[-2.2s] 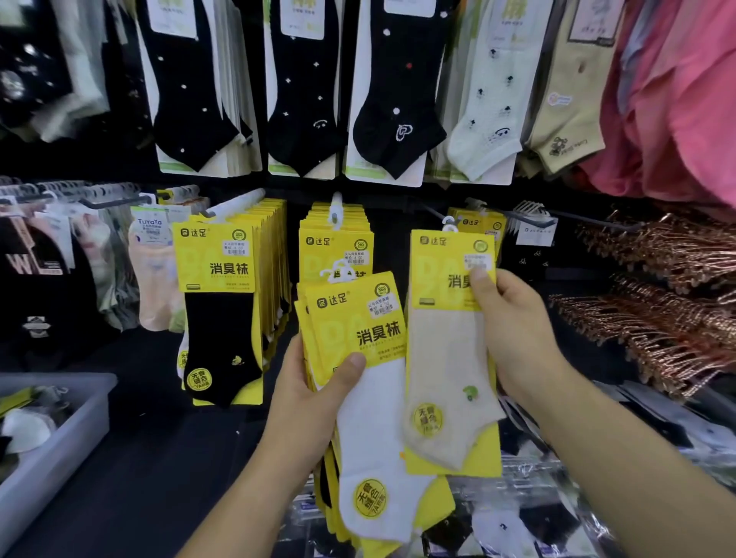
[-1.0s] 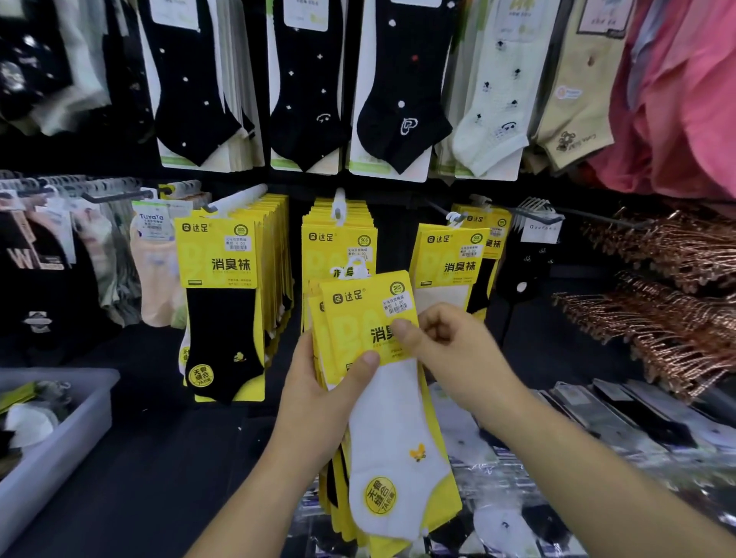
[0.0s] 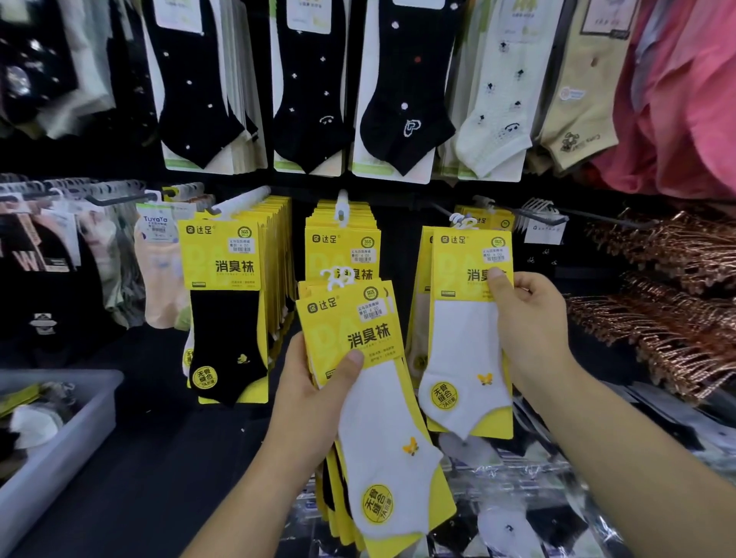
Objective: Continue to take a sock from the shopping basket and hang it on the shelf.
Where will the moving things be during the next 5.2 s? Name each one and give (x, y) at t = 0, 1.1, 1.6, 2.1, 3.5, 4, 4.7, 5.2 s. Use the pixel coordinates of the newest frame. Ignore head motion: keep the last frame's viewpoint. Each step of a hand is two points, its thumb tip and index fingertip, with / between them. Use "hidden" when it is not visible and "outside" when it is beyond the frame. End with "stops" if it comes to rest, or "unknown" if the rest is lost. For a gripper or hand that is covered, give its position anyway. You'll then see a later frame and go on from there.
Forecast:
white butterfly sock pack: (468, 334) (446, 311) (452, 294) hidden hidden hidden hidden hidden
white butterfly sock pack: (379, 414) (377, 417) (387, 417) (463, 342) hidden hidden hidden hidden
black sock pack with yellow motif: hidden hidden hidden (387, 414) (463, 345) (461, 331) (453, 289) hidden
black no-show sock pack: hidden hidden hidden hidden (378, 420) (377, 418) (390, 421) (465, 338)
black sock pack with yellow motif: hidden hidden hidden hidden hidden hidden (330, 340) (367, 420)
left hand: (356, 354)/(344, 332) (359, 357)/(343, 334) (377, 356)/(351, 328) (366, 359)/(353, 326) (366, 356)/(355, 332) (366, 357)/(354, 331) (365, 355)/(354, 327) (354, 353)/(349, 327)
right hand: (491, 267)/(491, 279) (471, 275)/(473, 289) (388, 335)/(407, 345) (488, 267)/(480, 275) (481, 269)/(471, 275) (477, 266)/(470, 283) (403, 323)/(415, 334) (496, 253)/(497, 261)

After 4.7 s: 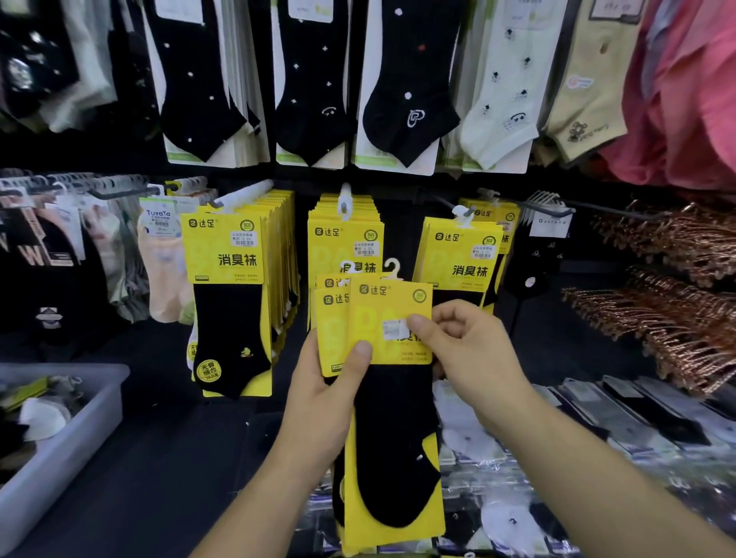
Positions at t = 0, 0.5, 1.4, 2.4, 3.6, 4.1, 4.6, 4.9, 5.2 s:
black no-show sock pack: (393, 414) (470, 331) (455, 288) (455, 288) hidden hidden hidden hidden hidden
black sock pack with yellow motif: (333, 334) (371, 413) (386, 420) (450, 383) (455, 299) (481, 334) hidden hidden hidden
white frilled sock pack: hidden hidden hidden (396, 327) (400, 349) (428, 355) (447, 347) (452, 318) (457, 317)
white frilled sock pack with round sticker: hidden hidden hidden hidden hidden (393, 284) (402, 300) (393, 331) (376, 336)
left hand: (368, 348)/(357, 320) (358, 346)/(353, 320) (382, 354)/(370, 324) (420, 334)/(408, 300) (406, 311)/(397, 282) (441, 322)/(420, 289) (452, 317)/(425, 286) (405, 291)/(408, 275) (370, 294)/(381, 281)
right hand: (407, 316)/(419, 327) (502, 245)/(503, 253) (400, 327)/(412, 339) (470, 248)/(468, 254) (463, 220)/(462, 202) (467, 247)/(474, 253) (469, 233)/(466, 243) (485, 203)/(476, 217) (481, 202)/(471, 220)

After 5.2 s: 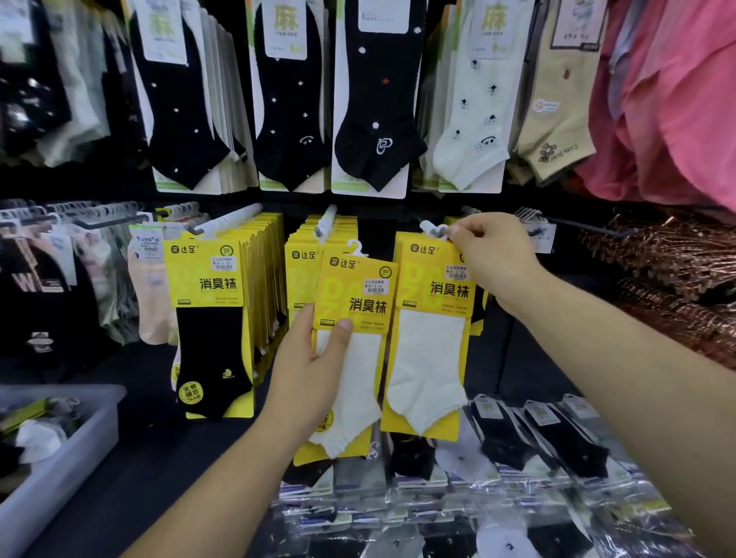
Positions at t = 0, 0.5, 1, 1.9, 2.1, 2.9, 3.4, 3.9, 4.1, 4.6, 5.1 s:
white frilled sock pack with round sticker: (348, 357) (360, 383) (366, 396) (420, 363) (434, 335) (421, 324) (422, 314) (421, 295) (417, 296) (412, 327) hidden
left hand: (343, 315)/(352, 303) (353, 342)/(363, 323) (358, 356)/(370, 336) (417, 316)/(425, 309) (424, 300)/(432, 294) (415, 297)/(394, 306) (415, 255)/(411, 246) (410, 259)/(389, 250) (417, 307)/(392, 283) outside outside
right hand: (452, 223)/(442, 240) (434, 232)/(428, 241) (390, 282)/(390, 280) (459, 282)/(455, 284) (467, 260)/(467, 262) (449, 266)/(466, 269) (429, 283)/(439, 252) (431, 284)/(435, 257) (448, 320)/(460, 295) outside outside

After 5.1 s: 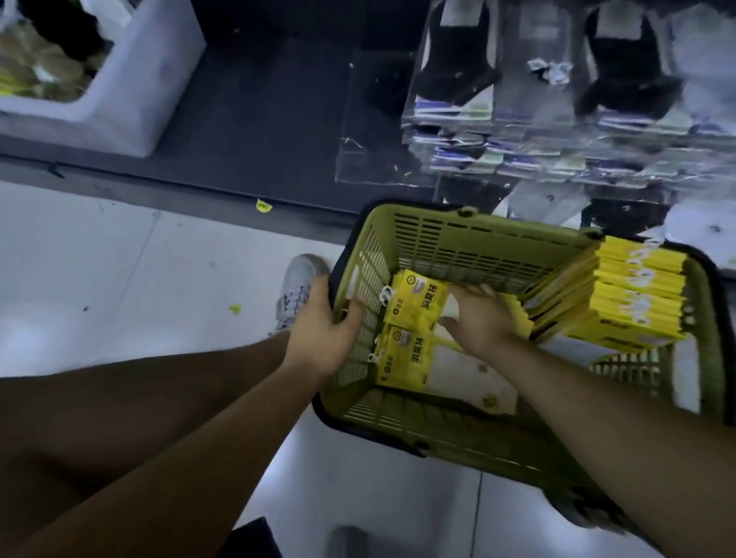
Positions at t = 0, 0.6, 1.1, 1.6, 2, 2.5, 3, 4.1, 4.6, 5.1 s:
bunch of white sock packs: (443, 308) (445, 363) (419, 281) (332, 290) (336, 288) (334, 293) hidden hidden hidden hidden
bunch of beige sock packs with green motif: (446, 370) (446, 370) (446, 370) (442, 377) (439, 382) (464, 315) (357, 303) (342, 294) (338, 304) (313, 363)
black ankle sock pack with round sticker: hidden (458, 313) (458, 313) (458, 313) (458, 313) hidden hidden (449, 310) (450, 265) (365, 293)
left hand: (359, 294)/(349, 285) (357, 296)/(348, 286) (375, 282)/(352, 258) (310, 267)/(316, 267) (314, 266)/(317, 263) (315, 274)/(320, 266) (353, 260)/(357, 256) (338, 265)/(340, 256) (335, 260)/(338, 253) (350, 270)/(342, 255)
right hand: (439, 316)/(449, 284) (438, 344)/(442, 320) (427, 272)/(426, 261) (436, 361)/(438, 341) (431, 361)/(434, 345) (469, 282)/(476, 286) (382, 268)/(382, 270) (441, 311)/(443, 293) (455, 251)/(450, 235) (386, 266)/(383, 269)

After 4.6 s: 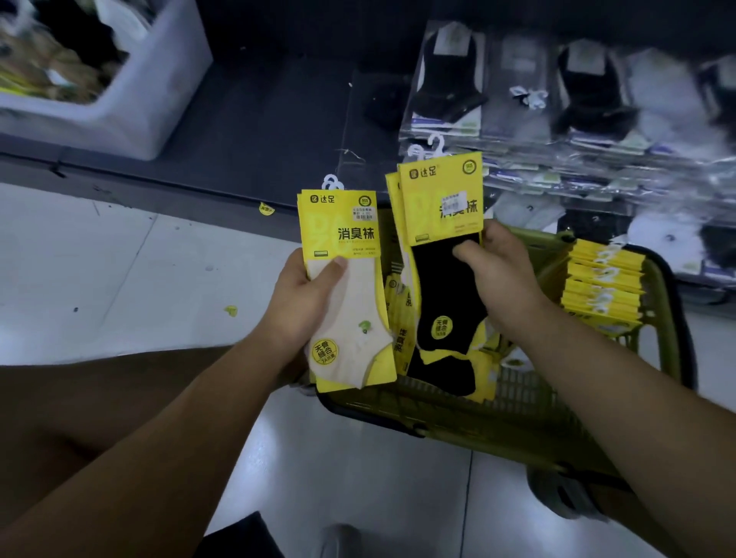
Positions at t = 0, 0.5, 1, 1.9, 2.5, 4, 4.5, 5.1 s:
bunch of beige sock packs with green motif: (347, 290) (323, 345) (311, 335) (303, 337) (341, 358) hidden hidden hidden
black ankle sock pack with round sticker: (446, 259) (369, 284) (355, 280) (346, 281) (382, 286) hidden hidden hidden
black no-show sock pack: (437, 370) (437, 370) (434, 354) (441, 325) (471, 274) hidden hidden hidden
pale blue sock pack: hidden hidden (444, 308) (454, 348) (467, 400) hidden outside outside
left hand: (342, 253)/(343, 249) (355, 263)/(346, 250) (346, 261)/(344, 246) (337, 259)/(340, 245) (387, 245)/(372, 234) unknown
right hand: (450, 247)/(446, 234) (388, 259)/(385, 263) (428, 363)/(430, 334) (444, 314)/(443, 309) (478, 241)/(484, 250) unknown

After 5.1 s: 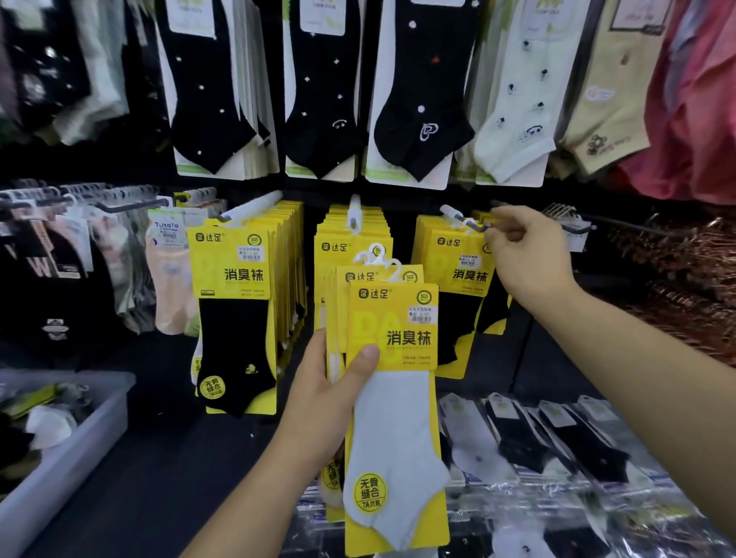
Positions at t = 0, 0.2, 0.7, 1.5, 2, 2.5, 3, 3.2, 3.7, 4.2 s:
bunch of beige sock packs with green motif: hidden hidden (346, 468) (337, 459) (342, 465) (337, 452) (338, 451) (339, 457) (358, 435) (383, 401)
black ankle sock pack with round sticker: hidden hidden (398, 401) (399, 391) (416, 406) (487, 357) (463, 317) (458, 305) (462, 272) (462, 272)
pale blue sock pack: (394, 414) (400, 415) (463, 376) (457, 308) (471, 266) hidden hidden hidden hidden hidden
lilac sock pack with blue motif: hidden hidden hidden hidden hidden (392, 398) (394, 398) (397, 400) (421, 407) (495, 354)
left hand: (375, 344)/(362, 323) (377, 348)/(368, 325) (385, 347)/(377, 329) (379, 339)/(367, 318) (401, 360)/(379, 332) (371, 347)/(366, 326) (372, 348)/(367, 324) (376, 348)/(370, 325) (394, 347)/(382, 328) (376, 343)/(372, 324)
right hand: (491, 229)/(486, 215) (464, 252)/(468, 270) (492, 282)/(479, 297) (490, 251)/(491, 269) (436, 289)/(435, 297) (516, 263)/(502, 261) (489, 244)/(493, 248) (485, 255)/(495, 276) (431, 306)/(433, 313) (527, 253)/(522, 276)

